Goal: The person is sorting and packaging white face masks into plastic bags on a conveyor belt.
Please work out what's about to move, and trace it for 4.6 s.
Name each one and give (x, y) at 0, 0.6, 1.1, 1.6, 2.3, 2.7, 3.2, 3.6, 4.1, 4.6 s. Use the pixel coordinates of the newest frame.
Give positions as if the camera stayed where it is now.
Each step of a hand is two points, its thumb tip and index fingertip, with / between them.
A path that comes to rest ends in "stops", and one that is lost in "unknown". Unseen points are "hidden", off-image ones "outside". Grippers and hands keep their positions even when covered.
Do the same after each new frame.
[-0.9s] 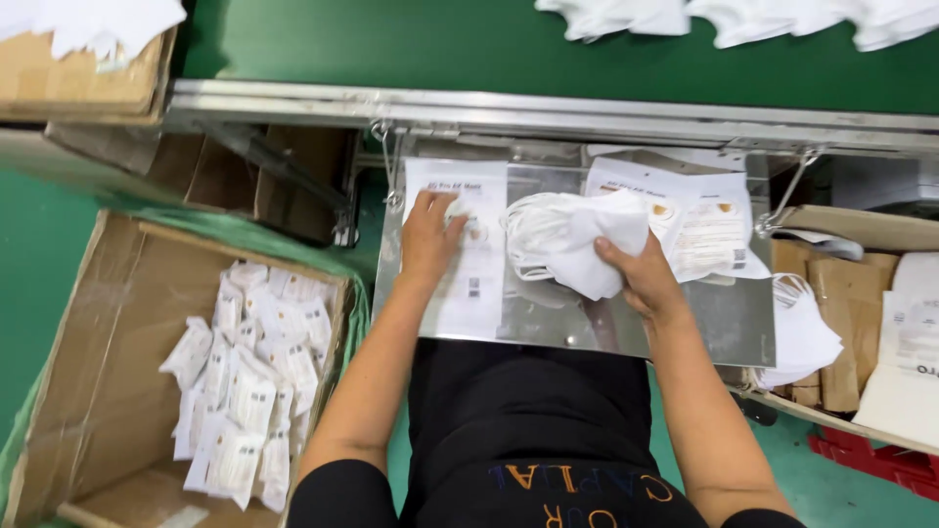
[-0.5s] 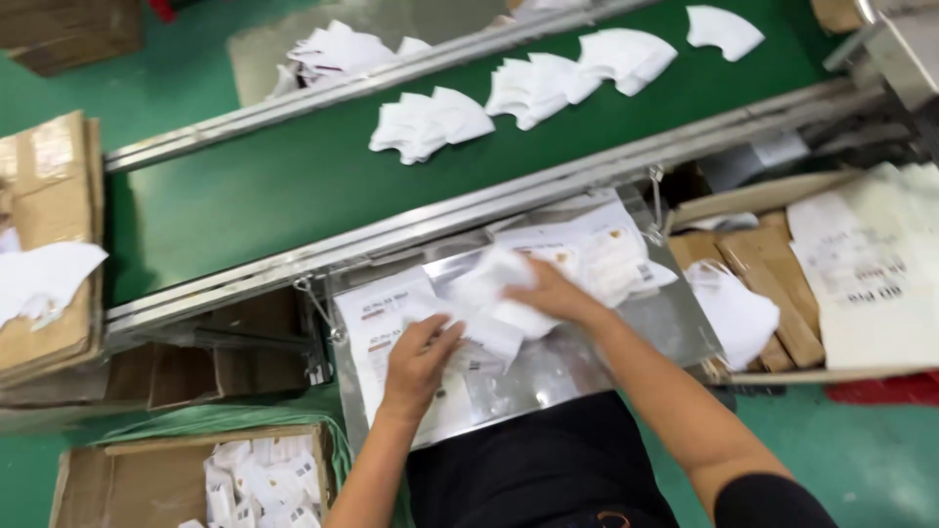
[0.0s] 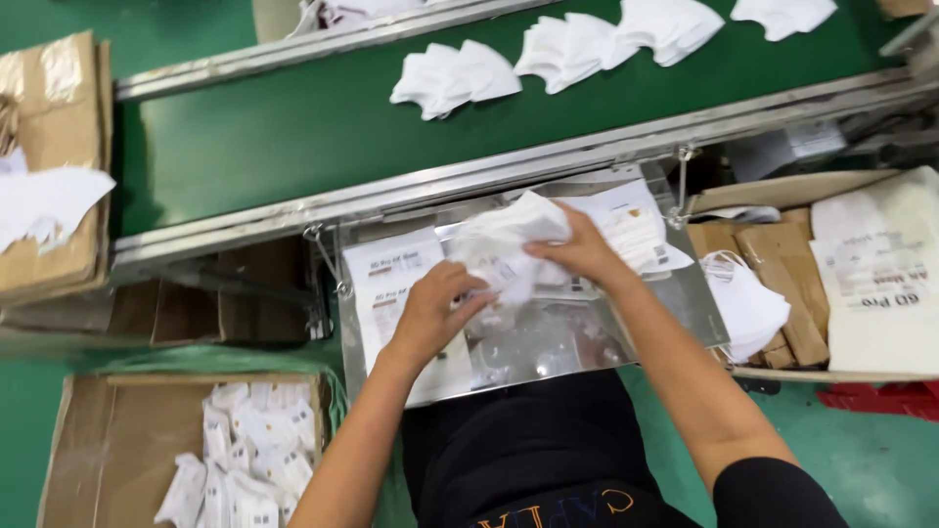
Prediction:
stack of white face masks: (516, 235) (518, 232) (493, 260) (496, 286) (518, 306) hidden hidden hidden hidden hidden
printed plastic mask bag: (496, 273) (530, 278) (490, 306) (495, 316) (518, 323) (522, 325) (492, 342) (530, 294) (605, 256) (605, 256)
pile of folded white masks: (452, 78) (452, 78) (452, 78) (452, 78) (452, 78) (452, 78) (452, 78) (452, 78) (452, 78) (296, 61)
pile of folded white masks: (668, 26) (668, 26) (668, 26) (668, 26) (668, 26) (668, 26) (668, 26) (668, 26) (668, 26) outside
pile of folded white masks: (784, 15) (784, 15) (784, 15) (784, 15) (784, 15) (784, 15) (784, 15) (784, 15) (700, 4) (487, 12)
left hand: (489, 301)/(479, 289) (512, 307)/(516, 296) (492, 277)/(463, 244) (495, 307)/(462, 284) (524, 319)/(502, 288) (519, 312)/(508, 296) (481, 298)/(475, 297) (500, 244)/(501, 247) (398, 145)/(390, 133) (299, 109)/(254, 137)
right hand: (522, 262)/(517, 223) (533, 239)/(515, 212) (525, 288)/(495, 257) (543, 304)/(521, 285) (556, 323)/(536, 312) (545, 319)/(523, 306) (485, 308)/(493, 299) (586, 267)/(595, 271) (677, 62)/(710, 28) (493, 115)/(508, 69)

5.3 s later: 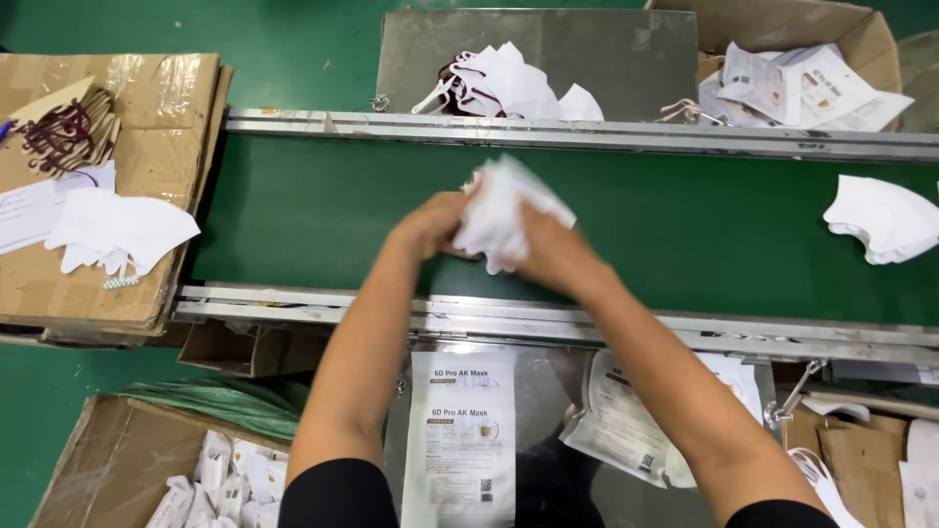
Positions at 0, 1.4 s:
pile of folded white masks: (502, 217) (616, 266)
pile of folded white masks: (506, 217) (614, 265)
pile of folded white masks: (511, 216) (607, 263)
pile of folded white masks: (515, 213) (609, 263)
left hand: (483, 188)/(483, 217) (589, 282)/(585, 186)
right hand: (513, 242)/(534, 195) (588, 243)/(601, 214)

